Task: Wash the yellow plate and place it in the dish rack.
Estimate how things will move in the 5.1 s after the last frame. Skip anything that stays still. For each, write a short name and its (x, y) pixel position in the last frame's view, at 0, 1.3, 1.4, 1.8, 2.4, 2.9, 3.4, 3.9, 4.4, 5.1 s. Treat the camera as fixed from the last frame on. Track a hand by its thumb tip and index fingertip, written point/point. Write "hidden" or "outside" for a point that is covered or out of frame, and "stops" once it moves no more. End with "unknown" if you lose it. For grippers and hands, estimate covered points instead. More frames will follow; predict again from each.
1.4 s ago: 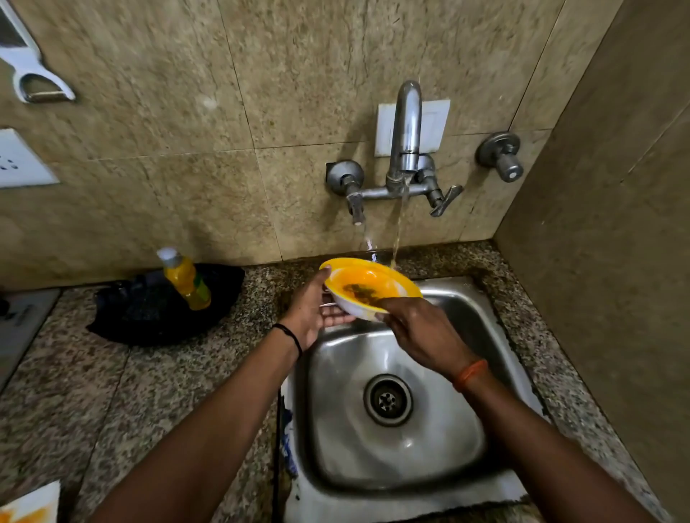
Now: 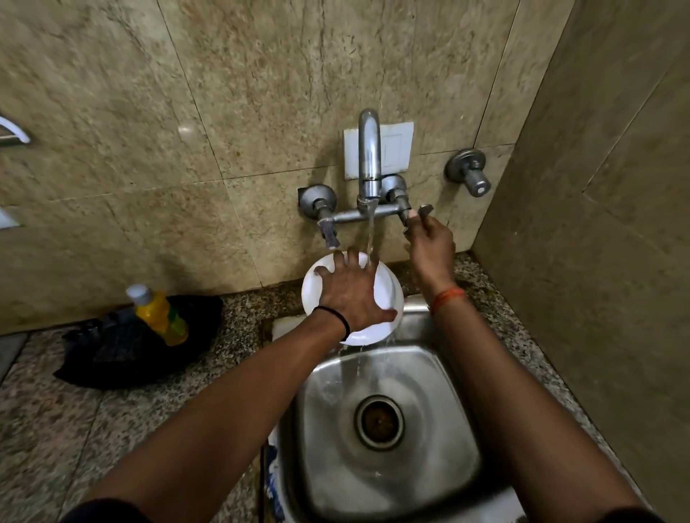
yellow-rimmed round plate: (354, 299) (356, 317) (356, 315) (379, 314) (374, 325) (368, 323) (349, 330) (374, 311) (362, 306) (385, 328)
left hand: (395, 313)/(374, 253) (395, 331)/(369, 273) (396, 324)/(368, 267) (382, 307)/(359, 267) (329, 333)/(334, 323) (324, 331)/(329, 327) (305, 305)/(321, 315) (341, 322)/(341, 306) (331, 325)/(328, 306) (350, 344)/(356, 337)
right hand: (412, 209)/(405, 215) (397, 272)/(396, 255) (400, 287)/(414, 276) (412, 301)/(398, 300) (416, 331)/(403, 311) (410, 323)/(404, 317) (400, 339)/(388, 334) (406, 388)/(388, 348) (406, 364)/(414, 310) (424, 320)/(430, 339)

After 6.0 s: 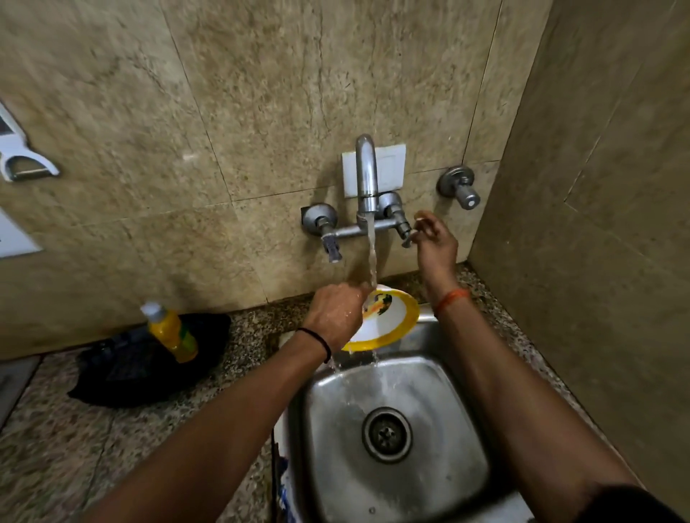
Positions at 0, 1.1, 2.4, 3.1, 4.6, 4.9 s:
yellow-rimmed round plate: (377, 318) outside outside outside outside outside
left hand: (353, 298)/(370, 282) outside outside outside outside outside
right hand: (410, 237)/(413, 215) outside/(7, 464) outside outside outside outside

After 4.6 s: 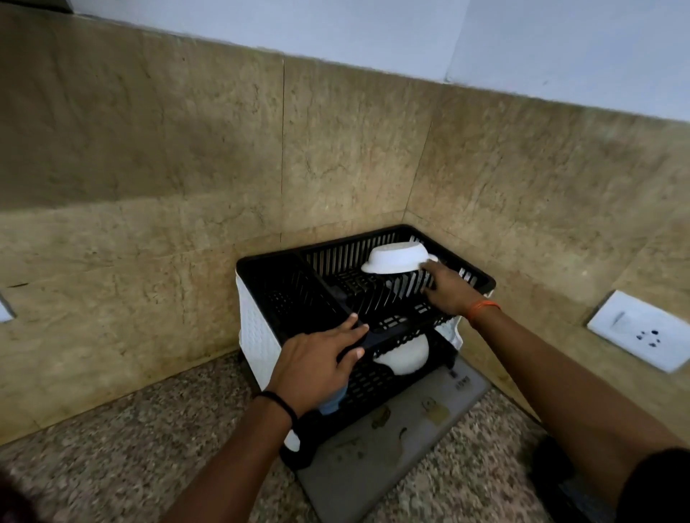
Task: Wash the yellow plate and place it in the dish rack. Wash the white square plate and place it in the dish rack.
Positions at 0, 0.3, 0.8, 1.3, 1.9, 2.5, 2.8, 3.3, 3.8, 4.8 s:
left hand: (363, 347)/(371, 320) (354, 350)/(356, 329) outside outside outside outside outside outside outside outside
right hand: (424, 289)/(422, 263) (436, 347)/(435, 328) outside outside outside unknown

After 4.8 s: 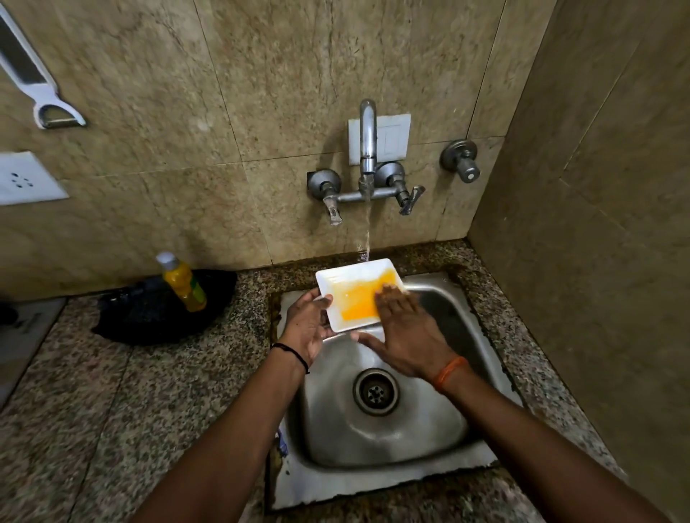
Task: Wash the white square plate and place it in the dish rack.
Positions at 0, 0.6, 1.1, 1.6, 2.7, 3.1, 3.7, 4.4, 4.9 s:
white square plate: (361, 294) (366, 292) (363, 267) (370, 271) (364, 275) (366, 279) (368, 273) (369, 273) (375, 277)
left hand: (333, 300)/(335, 288) (336, 297)/(338, 283) (333, 274)/(328, 253) (342, 278)/(340, 259) (345, 288)/(341, 287) (325, 272)/(331, 283) (321, 269)/(351, 297) (337, 267)/(344, 258) (357, 260)/(358, 253)
right hand: (357, 332)/(377, 288) (386, 298)/(399, 266) (396, 282)/(387, 284) (405, 193)/(402, 210) (394, 265)/(384, 261) (395, 280)/(391, 270) (406, 280)/(401, 263) (405, 277)/(413, 237) (411, 186)/(418, 199)

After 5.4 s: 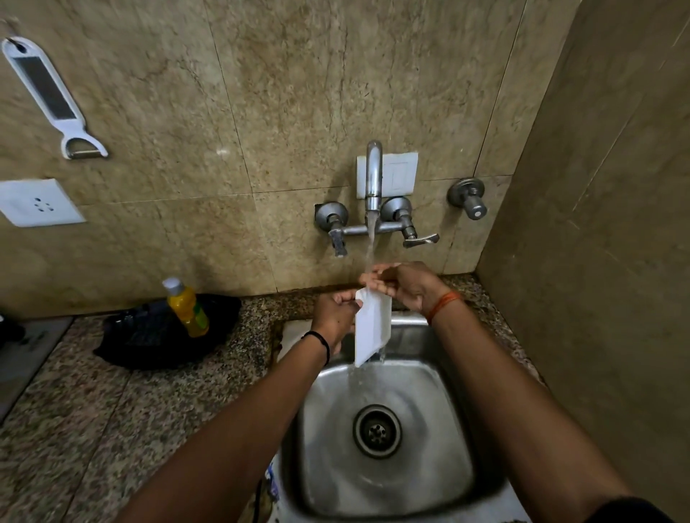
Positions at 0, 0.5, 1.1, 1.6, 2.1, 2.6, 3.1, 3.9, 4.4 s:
white square plate: (372, 325) (372, 328) (367, 337) (368, 326) (348, 336) (352, 333) (362, 334) (358, 335) (373, 324)
left hand: (359, 302)/(365, 296) (362, 313)/(369, 307) (361, 322)/(364, 310) (352, 315)/(357, 303) (318, 329)/(326, 316) (320, 346)/(332, 330) (344, 330)/(351, 319) (328, 340)/(337, 326) (366, 318)/(363, 309)
right hand: (381, 278)/(369, 274) (377, 280)/(369, 281) (385, 288)/(381, 287) (403, 284)/(395, 281) (382, 315)/(372, 308) (378, 316)/(368, 309) (372, 318)/(365, 313) (381, 323)/(371, 315) (378, 301)/(375, 289)

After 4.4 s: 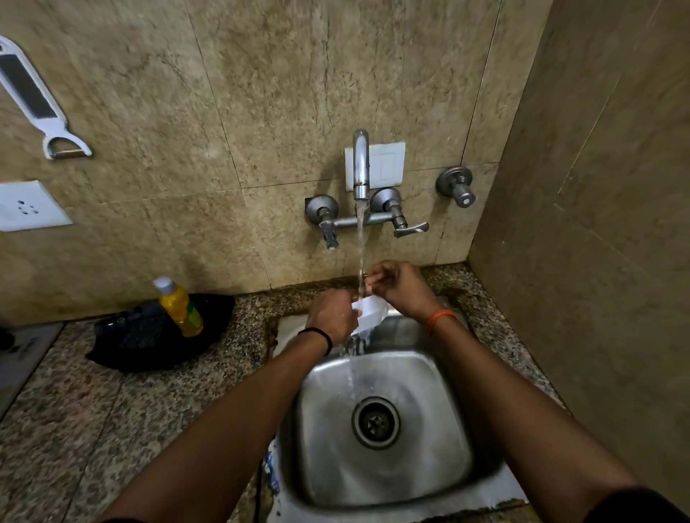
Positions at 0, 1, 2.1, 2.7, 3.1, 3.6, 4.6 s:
white square plate: (367, 314) (388, 304) (374, 316) (369, 311) (360, 308) (309, 320) outside
chrome tap lever handle: (411, 230) (409, 231) (411, 229) (412, 228) (402, 227) (396, 229) hidden
left hand: (360, 309)/(356, 300) (375, 295)/(374, 288) (372, 306)/(370, 291) (360, 305)/(358, 301) (348, 299)/(346, 298) (299, 312)/(300, 308) outside
right hand: (371, 291)/(368, 279) (417, 222)/(393, 235) (345, 249)/(332, 246) (393, 229)/(396, 233) (405, 233)/(410, 213) (319, 357)/(319, 311) outside

